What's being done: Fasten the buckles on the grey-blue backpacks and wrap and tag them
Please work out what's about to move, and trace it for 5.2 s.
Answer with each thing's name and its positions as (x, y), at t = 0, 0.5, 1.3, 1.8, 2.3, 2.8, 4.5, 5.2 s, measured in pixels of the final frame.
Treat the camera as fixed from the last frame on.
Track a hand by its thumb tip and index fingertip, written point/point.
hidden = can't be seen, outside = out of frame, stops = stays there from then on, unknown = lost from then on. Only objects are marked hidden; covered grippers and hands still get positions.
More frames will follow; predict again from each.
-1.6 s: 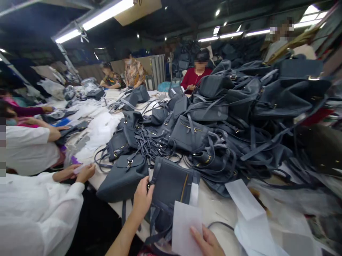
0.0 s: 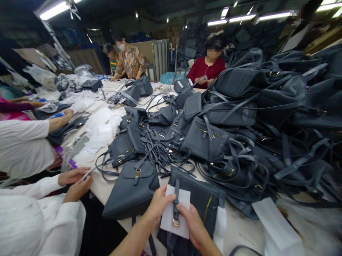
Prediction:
grey-blue backpack: (197, 208) (195, 207) (195, 203) (192, 202) (191, 202) (189, 205) (190, 207) (193, 208)
white foam wrapping sheet: (176, 211) (177, 209) (178, 209) (175, 207) (175, 201) (175, 203) (173, 207) (174, 200)
left hand: (177, 196)/(174, 191) (180, 197)/(178, 199) (180, 194)/(179, 197) (177, 188)/(179, 195) (179, 189)/(176, 191) (177, 190)/(176, 192) (177, 193)/(176, 191) (182, 197)/(178, 195)
right hand: (177, 203)/(174, 199) (179, 205)/(176, 199) (187, 204)/(177, 204) (176, 198)/(174, 199) (174, 203)/(174, 200) (174, 195)/(172, 197) (173, 186)/(174, 188) outside

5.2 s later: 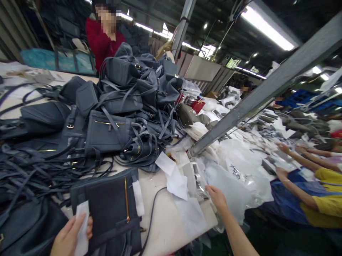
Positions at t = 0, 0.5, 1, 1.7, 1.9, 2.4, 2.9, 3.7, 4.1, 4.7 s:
grey-blue backpack: (107, 213) (112, 211) (108, 225) (102, 223) (101, 224) (99, 224) (98, 223) (100, 221) (98, 221) (96, 223)
white foam wrapping sheet: (82, 228) (88, 222) (79, 235) (79, 228) (77, 228) (74, 229) (71, 227) (76, 245) (74, 249) (69, 252)
left hand: (91, 215)/(89, 216) (94, 211)/(91, 211) (85, 213)/(86, 223) (80, 222)/(87, 227) (77, 222)/(84, 229) (78, 223)/(85, 229) (73, 221)/(75, 237) (70, 226)/(85, 231) (70, 227)/(87, 228) (64, 234)/(79, 233)

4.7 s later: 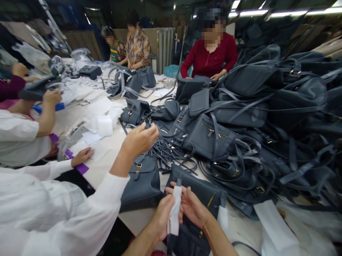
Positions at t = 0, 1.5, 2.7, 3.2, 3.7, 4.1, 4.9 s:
grey-blue backpack: (194, 209) (195, 220) hidden (197, 215) (194, 221) (195, 223) (198, 224)
white foam wrapping sheet: (175, 210) (172, 207) hidden (178, 195) (177, 200) (179, 202) (178, 209)
left hand: (177, 196)/(179, 202) (178, 215)/(178, 213) unknown
right hand: (184, 186)/(171, 185) (174, 205)/(170, 205) outside unknown

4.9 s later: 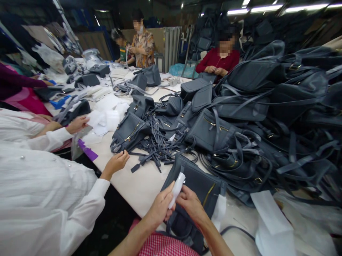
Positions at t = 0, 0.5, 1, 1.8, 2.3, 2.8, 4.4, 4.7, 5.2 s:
white foam wrapping sheet: (177, 189) (172, 188) (174, 189) (171, 185) (173, 183) stops
left hand: (175, 192)/(175, 184) (170, 189)/(159, 181) (170, 195)/(164, 185) (171, 193)/(167, 184) (220, 206)/(213, 201) (225, 203)/(223, 204) (222, 200)/(219, 193) (218, 199)/(221, 195) (215, 198)/(220, 196)
right hand: (175, 198)/(173, 188) (168, 196)/(166, 187) (176, 187)/(166, 185) (171, 196)/(170, 182) outside outside unknown

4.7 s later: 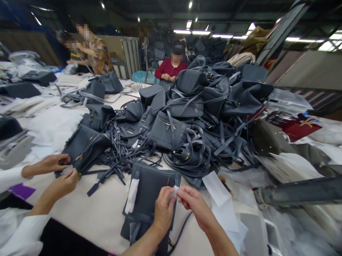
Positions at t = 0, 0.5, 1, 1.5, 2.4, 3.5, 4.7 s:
left hand: (173, 197)/(176, 191) (172, 197)/(176, 192) (172, 198)/(176, 196) (172, 198)/(176, 195) (174, 190)/(170, 199) (172, 202)/(167, 203) (170, 198)/(170, 201)
right hand: (178, 190)/(180, 199) (177, 191)/(179, 199) (175, 192)/(177, 199) (177, 194)/(179, 202) (176, 198)/(180, 198) (175, 191)/(172, 190) (175, 192)/(174, 191)

